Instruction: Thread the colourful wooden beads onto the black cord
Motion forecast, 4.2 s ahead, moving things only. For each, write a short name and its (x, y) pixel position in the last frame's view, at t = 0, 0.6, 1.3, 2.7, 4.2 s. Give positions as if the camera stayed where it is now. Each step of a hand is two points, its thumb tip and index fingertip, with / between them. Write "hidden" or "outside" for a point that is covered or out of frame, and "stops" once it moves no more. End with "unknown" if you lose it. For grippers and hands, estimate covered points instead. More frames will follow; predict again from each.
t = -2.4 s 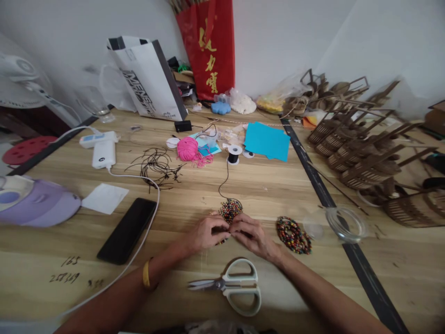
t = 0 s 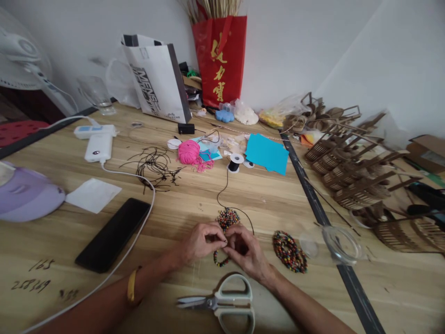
black cord strung with colourful beads: (221, 263) (222, 262) (223, 263) (225, 266) (232, 264)
left hand: (226, 244)/(226, 246) (228, 246)/(224, 248) (228, 242)/(224, 244) (213, 224)/(215, 225) (224, 233)/(223, 231)
right hand: (224, 248)/(227, 238) (226, 246)/(227, 245) (226, 244)/(227, 247) (225, 247)/(225, 253) (234, 241)/(231, 247)

